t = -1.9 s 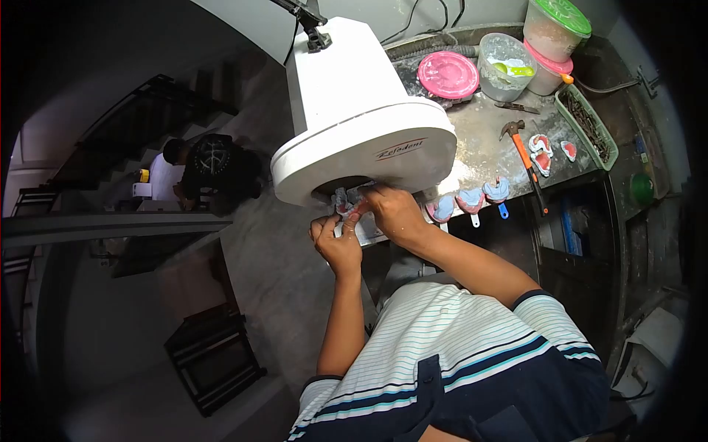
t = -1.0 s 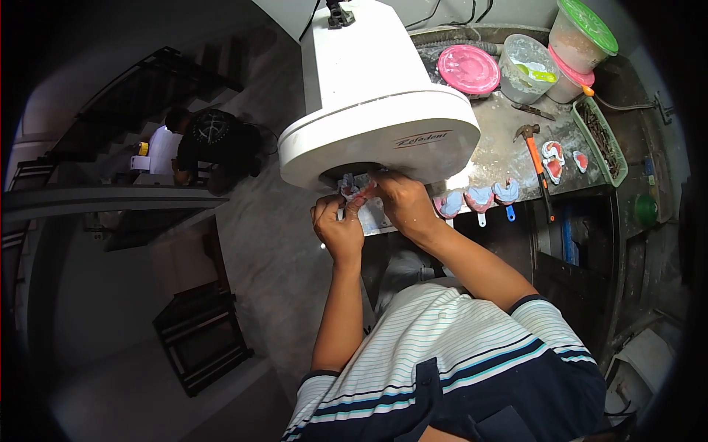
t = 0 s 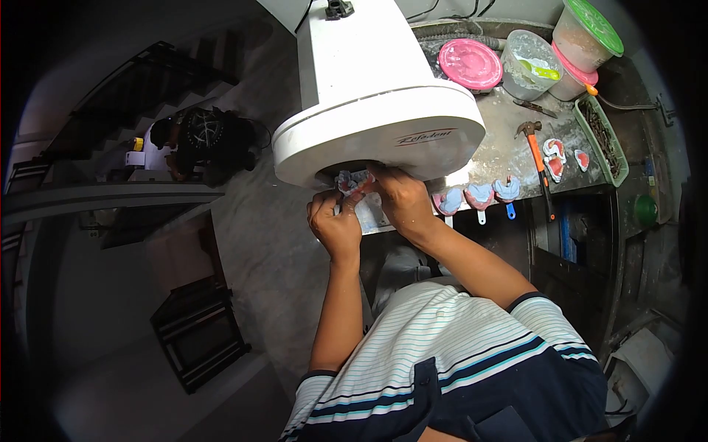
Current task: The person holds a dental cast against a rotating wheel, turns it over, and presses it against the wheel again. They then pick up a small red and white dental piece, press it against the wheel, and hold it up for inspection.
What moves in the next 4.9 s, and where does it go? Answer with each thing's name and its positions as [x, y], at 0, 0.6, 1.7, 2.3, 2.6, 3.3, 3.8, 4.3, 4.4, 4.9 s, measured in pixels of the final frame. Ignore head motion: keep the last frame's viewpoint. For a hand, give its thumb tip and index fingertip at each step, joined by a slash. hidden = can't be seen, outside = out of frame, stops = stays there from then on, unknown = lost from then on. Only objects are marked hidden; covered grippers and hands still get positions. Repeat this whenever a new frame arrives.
blue-gray dental cast with red gums and white teeth: [355, 182] [354, 181] [354, 181] [355, 184] [350, 196] [350, 192] [349, 190] [353, 195] [352, 192] [357, 188]
left hand: [360, 193]/[344, 193] [358, 192]/[343, 194] [354, 189]/[342, 193] [354, 193]/[340, 195] [344, 216]/[336, 213] [352, 205]/[344, 201] [347, 205]/[342, 201] [343, 210]/[339, 200] [343, 209]/[339, 198] [329, 236]/[322, 221]
right hand: [380, 187]/[370, 165] [376, 187]/[372, 168] [371, 186]/[370, 168] [372, 190]/[374, 172] [368, 215]/[371, 177] [355, 211]/[348, 176] [355, 212]/[350, 179] [362, 214]/[362, 193] [362, 212]/[361, 191] [362, 204]/[369, 186]

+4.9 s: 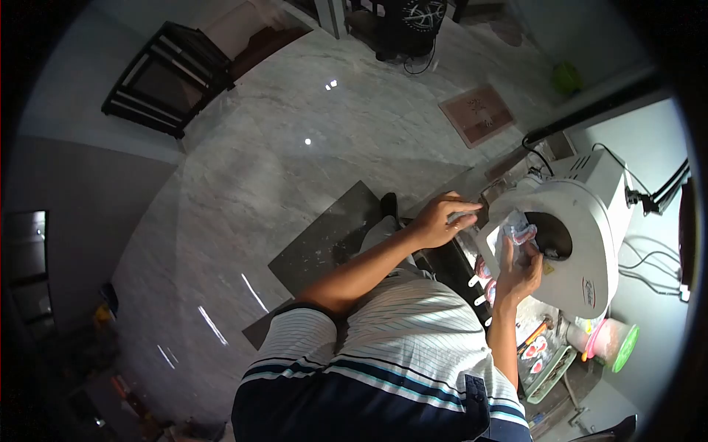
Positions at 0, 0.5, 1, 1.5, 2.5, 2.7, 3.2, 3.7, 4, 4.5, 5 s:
left hand: [474, 221]/[479, 205] [443, 208]/[444, 199] [505, 228]/[508, 216] [508, 224]/[504, 217] [520, 239]/[524, 231] [522, 240]/[527, 231] [526, 238]/[527, 229] [527, 234]/[528, 224] [525, 230]/[528, 218] [526, 239]/[530, 224] [524, 249]/[539, 230]
right hand: [507, 241]/[526, 244] [509, 240]/[523, 246] [506, 241]/[526, 245] [511, 240]/[529, 241] [506, 249]/[528, 246] [511, 245]/[532, 240] [516, 245]/[532, 241] [517, 242]/[532, 239] [516, 239]/[532, 238] [513, 247]/[529, 243] [517, 256]/[525, 250]

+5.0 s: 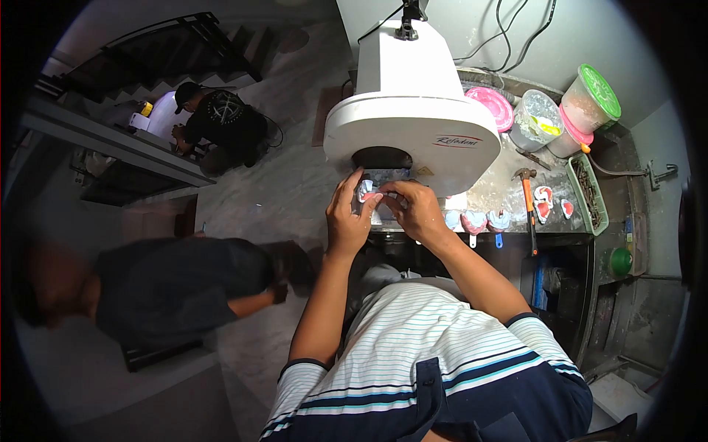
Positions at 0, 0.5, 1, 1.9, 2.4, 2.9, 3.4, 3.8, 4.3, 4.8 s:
blue-gray dental cast with red gums and white teeth: [370, 193] [368, 183] [374, 180] [372, 174] [370, 175] [369, 173] [369, 172] [375, 177] [371, 178] [372, 172]
left hand: [376, 194]/[363, 172] [370, 192]/[359, 181] [375, 186]/[363, 182] [375, 184]/[365, 178] [370, 183]/[364, 174] [369, 180]/[362, 175] [366, 177]/[361, 175] [371, 186]/[365, 175] [367, 194]/[360, 185] [365, 186]/[360, 181]
right hand: [385, 201]/[384, 191] [383, 206]/[388, 190] [383, 204]/[380, 185] [389, 203]/[380, 179] [381, 197]/[378, 176] [379, 195]/[376, 174] [377, 196]/[375, 176] [389, 185]/[394, 174] [385, 182]/[390, 177] [384, 172]/[389, 172]

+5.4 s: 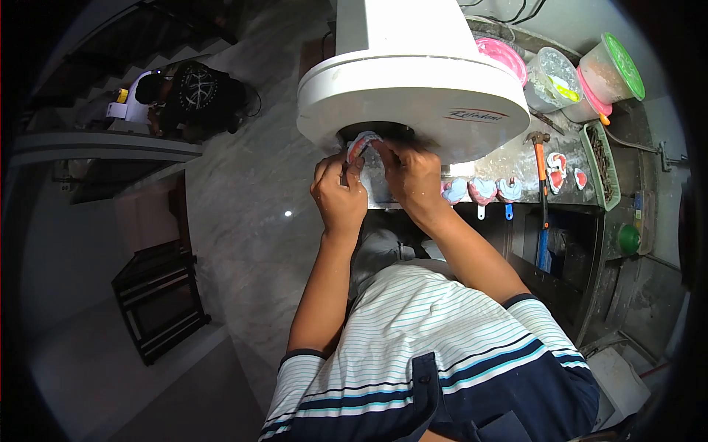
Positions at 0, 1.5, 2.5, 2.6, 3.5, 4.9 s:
left hand: [357, 159]/[348, 156] [358, 148]/[348, 153] [357, 144]/[341, 162] [360, 142]/[341, 162] [358, 148]/[341, 162] [361, 168]/[351, 160]
right hand: [377, 148]/[383, 145] [385, 153]/[393, 146] [381, 150]/[391, 157] [382, 149]/[392, 156] [380, 152]/[394, 166] [392, 163]/[393, 152]

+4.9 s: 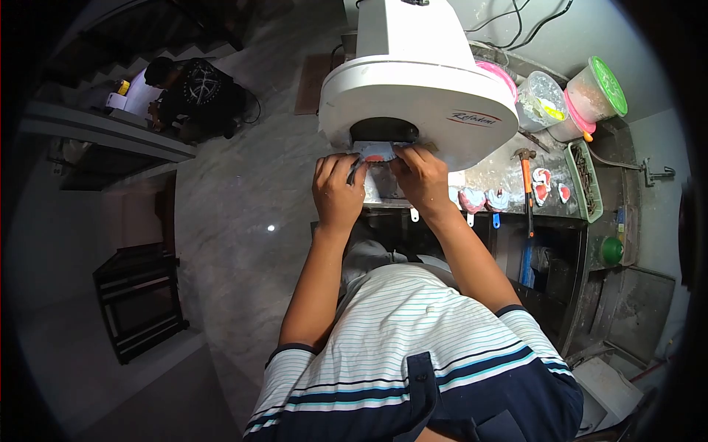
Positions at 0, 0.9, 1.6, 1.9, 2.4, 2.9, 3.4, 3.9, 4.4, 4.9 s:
blue-gray dental cast with red gums and white teeth: [374, 152] [373, 143] [372, 142] [372, 141] [374, 154] [374, 142] [372, 141] [371, 141] [373, 140] [386, 169]
left hand: [365, 166]/[357, 156] [357, 149]/[347, 157] [355, 148]/[346, 156] [356, 147]/[347, 156] [358, 164]/[353, 155] [360, 152]/[356, 150] [356, 146]/[345, 154] [354, 146]/[346, 154] [356, 147]/[345, 154] [363, 185]/[366, 172]
right hand: [394, 163]/[397, 152] [389, 155]/[394, 153] [389, 154]/[392, 151] [393, 152]/[395, 154] [396, 165]/[395, 156] [390, 153]/[394, 151] [390, 151]/[392, 151] [391, 151]/[392, 153] [389, 149]/[393, 150] [402, 178]/[406, 168]

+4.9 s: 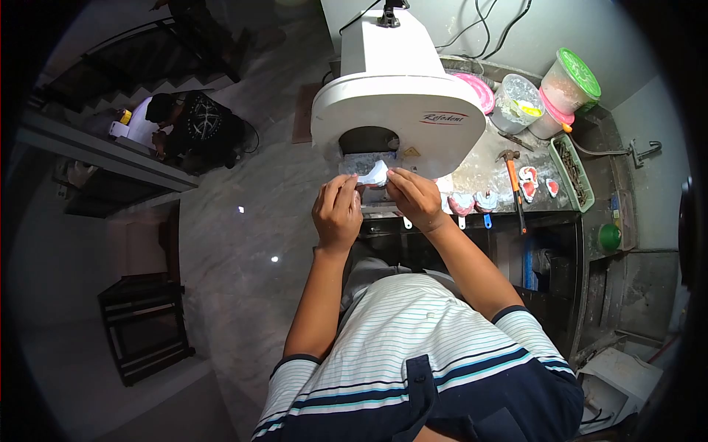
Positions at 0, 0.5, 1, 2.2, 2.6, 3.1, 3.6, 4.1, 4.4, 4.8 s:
blue-gray dental cast with red gums and white teeth: [373, 175] [362, 167] [365, 167] [376, 175] [373, 171] [364, 163] [359, 156] stops
left hand: [354, 191]/[355, 177] [355, 181]/[358, 183] [350, 179]/[358, 184] [366, 167]/[372, 179] [364, 167]/[365, 177] [358, 169]/[353, 159] [357, 163]/[346, 159] [351, 161]/[336, 169] stops
right hand: [389, 182]/[390, 172] [391, 165]/[387, 155] [375, 169]/[375, 161] [373, 172]/[379, 188] [372, 172]/[376, 184] [378, 169]/[375, 154] [375, 162]/[375, 153] stops

